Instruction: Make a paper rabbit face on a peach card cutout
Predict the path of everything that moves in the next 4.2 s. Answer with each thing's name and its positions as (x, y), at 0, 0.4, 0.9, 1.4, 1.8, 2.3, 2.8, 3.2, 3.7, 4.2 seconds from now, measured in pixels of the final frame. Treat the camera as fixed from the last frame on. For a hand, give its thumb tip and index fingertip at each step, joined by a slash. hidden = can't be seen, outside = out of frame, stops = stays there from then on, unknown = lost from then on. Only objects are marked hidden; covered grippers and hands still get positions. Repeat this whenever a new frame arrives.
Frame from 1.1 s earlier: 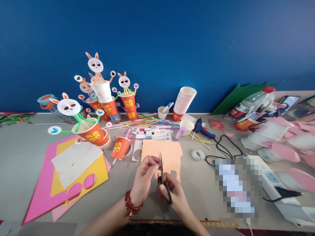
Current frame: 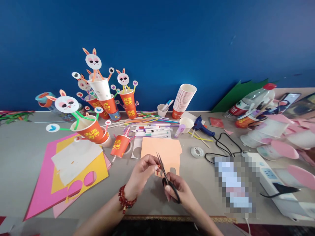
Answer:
black-handled scissors: (166, 178) (166, 181) (167, 181) (170, 179) (174, 169) (174, 169) (174, 170) (175, 172) (177, 182) (175, 176)
small peach paper ear cutout: (159, 167) (158, 170) (158, 171) (158, 170) (160, 155) (160, 153) (160, 153) (163, 153) (188, 160) (188, 160)
left hand: (159, 166)/(155, 169) (159, 169)/(154, 170) (159, 171)/(155, 172) (159, 167)/(154, 169) (159, 155)/(159, 156) (151, 156)/(153, 157) (158, 152)/(160, 153) (161, 152)/(164, 154) (184, 155)/(187, 157) (145, 154)/(145, 145)
right hand: (166, 186)/(169, 187) (168, 191)/(173, 191) (169, 193)/(174, 192) (170, 188)/(175, 188) (168, 174)/(178, 178) (170, 173)/(177, 178) (170, 174)/(178, 179) (170, 179)/(179, 181) (172, 193)/(178, 188) (170, 182)/(171, 169)

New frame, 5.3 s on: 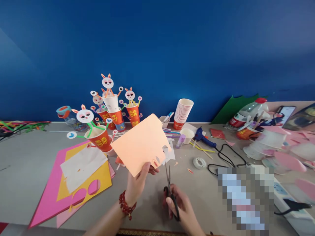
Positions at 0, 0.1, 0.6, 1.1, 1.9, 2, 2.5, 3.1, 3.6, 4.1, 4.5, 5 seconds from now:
black-handled scissors: (169, 187) (167, 188) (164, 182) (163, 181) (163, 180) (163, 181) (163, 181) (163, 181) (164, 184) (165, 185) stops
peach card sheet: (142, 144) (144, 144) (147, 146) (147, 146) (146, 147) (146, 147) (146, 147) (146, 146) (148, 147) (149, 146) stops
left hand: (149, 162)/(155, 165) (151, 162)/(157, 168) (151, 165)/(157, 173) (150, 166)/(157, 174) (151, 167)/(157, 171) (151, 167)/(157, 170) (151, 167)/(156, 169) (151, 166)/(157, 171) (151, 167)/(157, 173) (152, 166)/(157, 170) (153, 167)/(157, 167) (154, 167)/(158, 171)
right hand: (166, 196)/(166, 198) (165, 198)/(165, 199) (162, 191)/(161, 195) (162, 190)/(161, 195) (162, 189)/(161, 194) (162, 189)/(161, 195) (161, 190)/(162, 195) (161, 190)/(163, 196) (162, 192)/(166, 197) (163, 192)/(167, 198) (165, 195)/(169, 200) (166, 196)/(170, 201)

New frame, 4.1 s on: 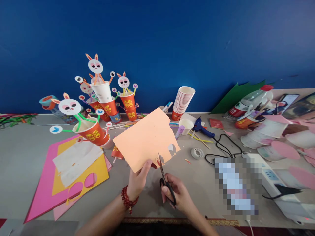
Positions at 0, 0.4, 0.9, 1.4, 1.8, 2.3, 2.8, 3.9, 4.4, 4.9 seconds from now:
peach card sheet: (146, 140) (147, 140) (148, 140) (149, 140) (150, 140) (151, 141) (153, 142) (159, 145) (157, 144) (156, 143)
left hand: (149, 160)/(155, 163) (151, 160)/(155, 160) (152, 160)/(157, 164) (151, 160)/(156, 164) (151, 160)/(156, 166) (152, 160)/(156, 164) (153, 159)/(157, 169) (153, 158)/(155, 171) (151, 158)/(153, 169) (151, 160)/(152, 172)
right hand: (162, 186)/(166, 190) (163, 188)/(167, 191) (164, 189)/(168, 192) (165, 189)/(170, 191) (165, 190)/(171, 192) (165, 189)/(172, 192) (166, 190)/(174, 193) (165, 192)/(177, 193) (162, 190)/(177, 190) (162, 193)/(173, 191)

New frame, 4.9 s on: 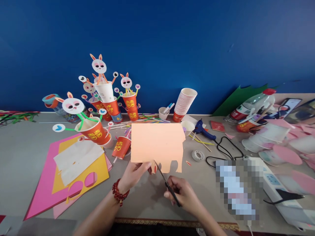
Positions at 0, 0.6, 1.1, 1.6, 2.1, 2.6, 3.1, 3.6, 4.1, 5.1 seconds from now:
peach card sheet: (157, 144) (155, 144) (155, 145) (154, 145) (154, 145) (153, 145) (152, 144) (151, 144) stops
left hand: (152, 161)/(152, 173) (153, 161)/(156, 171) (154, 161)/(158, 172) (153, 160)/(156, 172) (153, 160)/(157, 171) (153, 160)/(156, 170) (153, 161)/(157, 170) (152, 164)/(157, 173) stops
right hand: (162, 194)/(173, 192) (166, 196)/(169, 196) (165, 196)/(170, 196) (165, 194)/(170, 196) (165, 194)/(170, 197) (165, 193)/(170, 196) (164, 193)/(169, 196) (164, 196)/(165, 197) stops

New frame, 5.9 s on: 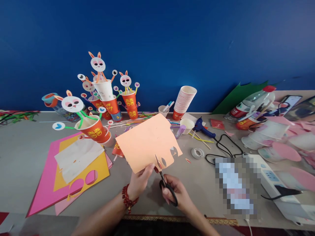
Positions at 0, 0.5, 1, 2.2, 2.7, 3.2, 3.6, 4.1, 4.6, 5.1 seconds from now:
left hand: (153, 163)/(158, 169) (153, 163)/(158, 170) (145, 164)/(146, 161) (151, 165)/(155, 171) (151, 165)/(156, 172) (152, 164)/(156, 172) (153, 164)/(157, 173) stops

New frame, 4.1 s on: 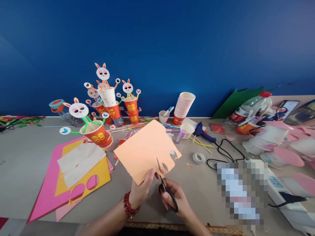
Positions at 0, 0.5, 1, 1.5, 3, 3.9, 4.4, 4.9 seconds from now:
black-handled scissors: (162, 180) (162, 180) (162, 179) (162, 178) (162, 177) (179, 171) (177, 167) (179, 168)
left hand: (153, 168)/(158, 178) (153, 170)/(158, 179) (154, 170)/(158, 179) (154, 171)/(153, 168) (153, 164)/(155, 164) (156, 162)/(157, 159) stops
right hand: (164, 194)/(166, 195) (165, 195)/(163, 194) (164, 193)/(165, 193) (164, 193)/(162, 193) (160, 182)/(162, 188) (168, 178)/(174, 176) (165, 170)/(169, 171) (168, 172)/(171, 173)

